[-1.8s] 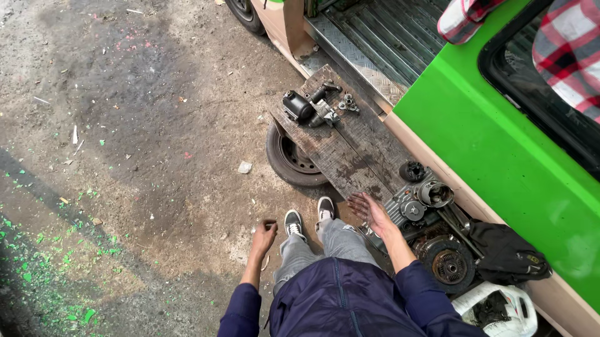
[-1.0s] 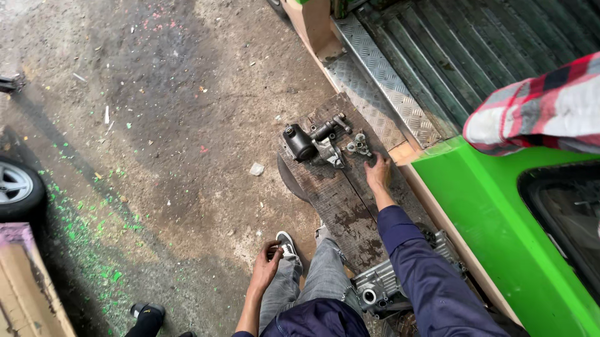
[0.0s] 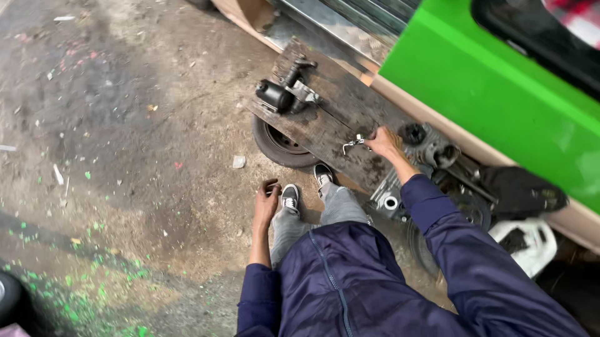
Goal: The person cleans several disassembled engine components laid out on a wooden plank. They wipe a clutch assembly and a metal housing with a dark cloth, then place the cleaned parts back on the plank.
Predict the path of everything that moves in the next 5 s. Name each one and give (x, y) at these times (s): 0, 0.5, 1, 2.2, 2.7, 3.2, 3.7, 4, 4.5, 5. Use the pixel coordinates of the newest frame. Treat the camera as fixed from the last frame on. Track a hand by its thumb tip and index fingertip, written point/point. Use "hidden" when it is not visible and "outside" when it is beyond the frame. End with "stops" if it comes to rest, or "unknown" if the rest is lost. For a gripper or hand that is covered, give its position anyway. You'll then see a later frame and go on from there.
small triangular metal bracket: (353, 143) (359, 189) (397, 225) (444, 218) (432, 219) (430, 218) (431, 216) (431, 216) (436, 218) (441, 220)
left hand: (280, 182)/(278, 176) (367, 213)/(361, 204) (463, 260)/(450, 259) (535, 236)/(527, 231) (522, 235)/(511, 230) (524, 242)/(513, 230) (518, 241)/(509, 231) (511, 239)/(504, 228) (511, 241)/(503, 231) (505, 236)/(499, 226)
right hand: (358, 141)/(369, 143) (394, 217)/(399, 220) (479, 288)/(477, 286) (541, 256)/(543, 258) (541, 253)/(541, 248) (527, 259)/(536, 264) (547, 265)/(527, 275) (540, 277)/(537, 272) (532, 276)/(535, 266) (540, 268)/(544, 257)

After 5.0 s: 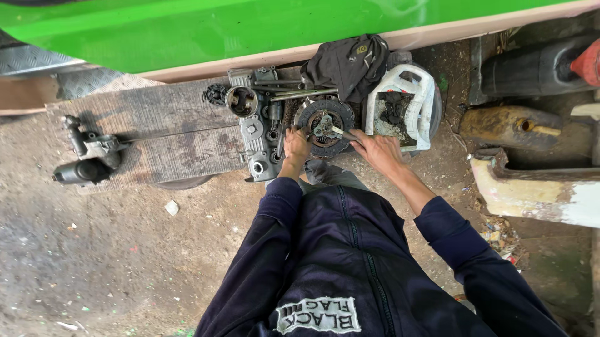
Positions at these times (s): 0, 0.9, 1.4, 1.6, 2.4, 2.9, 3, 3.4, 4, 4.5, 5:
small triangular metal bracket: (324, 127) (311, 126) (311, 126) (310, 124) (314, 127) (321, 125) (322, 125) (322, 126) (316, 125) stops
small cleaning brush: (346, 135) (323, 133) (324, 127) (324, 128) (352, 148) (370, 161) (363, 157) (342, 137) (331, 131) (322, 126) (341, 143)
left hand: (318, 134)/(311, 127) (303, 129)/(293, 125) (302, 129)/(293, 126) (302, 131)/(294, 127) (310, 129)/(299, 123) (312, 128)/(298, 119) (313, 128)/(297, 117) (315, 128)/(300, 122) (310, 128)/(296, 121) stops
right hand: (353, 144)/(353, 129) (336, 132)/(332, 126) (343, 127)/(342, 125) (329, 130)/(336, 135) (322, 129)/(323, 129) (371, 164)/(367, 167) (365, 162)/(364, 158) (346, 147)/(350, 137) (335, 130)/(337, 135) (324, 129)/(332, 139) (321, 129)/(322, 132)

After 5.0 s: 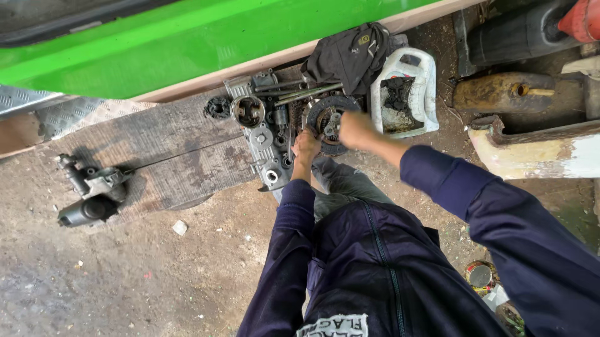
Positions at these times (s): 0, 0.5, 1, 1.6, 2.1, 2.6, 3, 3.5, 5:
small triangular metal bracket: (332, 126) (332, 126) (337, 125) (341, 103) (343, 92) (359, 113) (346, 121) (350, 121) (322, 95)
small cleaning brush: (364, 139) (384, 152) (401, 163) (399, 142) (399, 134) (382, 124) (387, 124) hidden hidden
left hand: (327, 131)/(312, 127) (328, 131)/(313, 125) (331, 135)/(322, 126) (353, 113)/(343, 111) (346, 90)/(336, 98) (346, 114)/(351, 123) (336, 121)/(340, 129) (338, 125)/(338, 130) (312, 118)/(306, 116)
right hand: (344, 129)/(347, 132) (343, 131)/(346, 128) (406, 161)/(393, 164) (411, 147)/(395, 147) (411, 140)/(395, 141) (391, 132)/(386, 126) (388, 130)/(387, 124) (372, 131)/(377, 128) (381, 62)/(382, 61)

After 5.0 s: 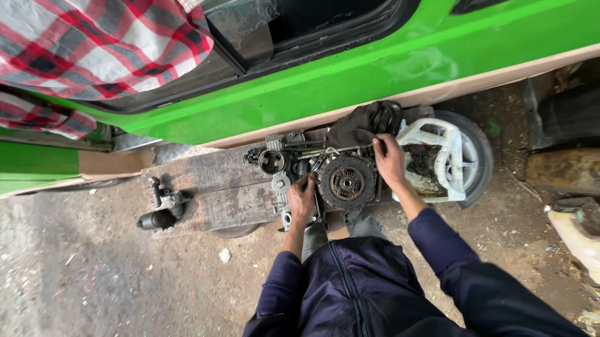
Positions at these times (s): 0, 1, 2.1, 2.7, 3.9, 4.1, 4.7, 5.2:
small triangular metal bracket: (323, 158) hidden (349, 159) (346, 165) (337, 154) (339, 149) (366, 105) (398, 94)
dark cloth: (366, 124) (359, 139) (362, 134) (362, 134) (363, 132) (364, 132) (367, 127) (378, 117)
left hand: (312, 176)/(310, 174) (340, 173)/(335, 173) (342, 170)/(342, 165) (336, 174)/(339, 168) (329, 165)/(333, 158) (325, 159)/(331, 153) (350, 140)/(354, 140) (335, 137)/(342, 127)
right hand: (373, 136)/(375, 136) (349, 171)/(348, 164) (383, 146)/(382, 142) (362, 166)/(361, 161) (358, 155)/(371, 145) (360, 151)/(369, 145) (381, 129)/(378, 132) (411, 127)/(403, 123)

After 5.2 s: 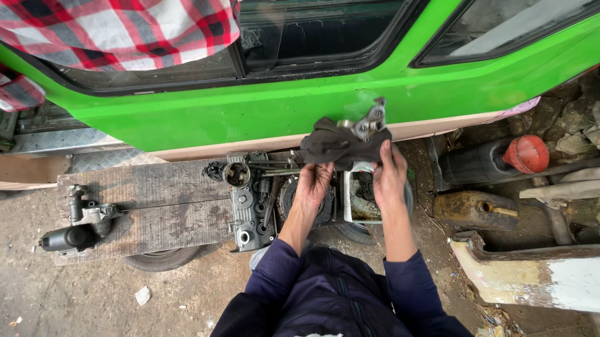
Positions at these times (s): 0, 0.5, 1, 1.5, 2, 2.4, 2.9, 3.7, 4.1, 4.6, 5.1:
small triangular metal bracket: (369, 122) (356, 164) (344, 180) (332, 179) (319, 171) (322, 173) (326, 163) (344, 157) (355, 155) (358, 154) (361, 157)
dark cloth: (341, 145) (332, 165) (330, 187) (323, 183) (318, 177) (322, 179) (319, 171) (338, 167) (354, 165) (359, 167) (360, 171)
left hand: (314, 152)/(320, 145) (320, 179)/(315, 164) (326, 202)/(330, 194) (316, 197)/(320, 192) (312, 194)/(311, 184) (312, 190)/(310, 182) (318, 188)/(315, 179) (339, 180)/(339, 168) (345, 180)/(345, 174) (348, 178)/(346, 171) (353, 181)/(350, 173)
right hand: (386, 143)/(377, 142) (380, 179)/(371, 182) (368, 187)/(361, 194) (367, 181)/(358, 184) (337, 186)/(336, 176) (349, 183)/(351, 176) (341, 173)/(346, 175) (362, 170)/(367, 168) (390, 161)/(394, 154) (394, 168)/(397, 165) (389, 178)/(393, 171)

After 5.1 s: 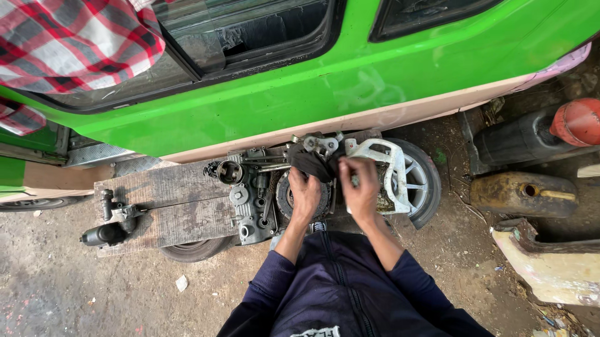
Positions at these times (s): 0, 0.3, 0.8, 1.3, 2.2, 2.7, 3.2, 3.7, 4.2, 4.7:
small triangular metal bracket: (321, 145) (318, 150) (323, 152) (324, 154) (316, 159) (310, 158) (320, 160) (318, 155) (304, 151) (303, 158)
dark cloth: (313, 160) (310, 164) (314, 165) (315, 169) (314, 172) (312, 172) (313, 171) (321, 170) (296, 169) (295, 172)
left hand: (313, 171)/(311, 163) (316, 177)/(316, 169) (319, 179)/(318, 167) (316, 175)/(319, 170) (316, 181)/(314, 171) (308, 181)/(306, 174) (313, 182)/(312, 174) (309, 175)/(308, 171) (295, 171)/(294, 166) (291, 178)/(293, 173)
right hand: (339, 166)/(340, 158) (335, 167)/(333, 156) (340, 163)/(340, 155) (341, 186)/(341, 180) (338, 173)/(339, 165) (335, 170)/(336, 162) (339, 143)/(341, 141) (361, 151)/(359, 148) (313, 182)/(309, 171) (328, 189)/(307, 178)

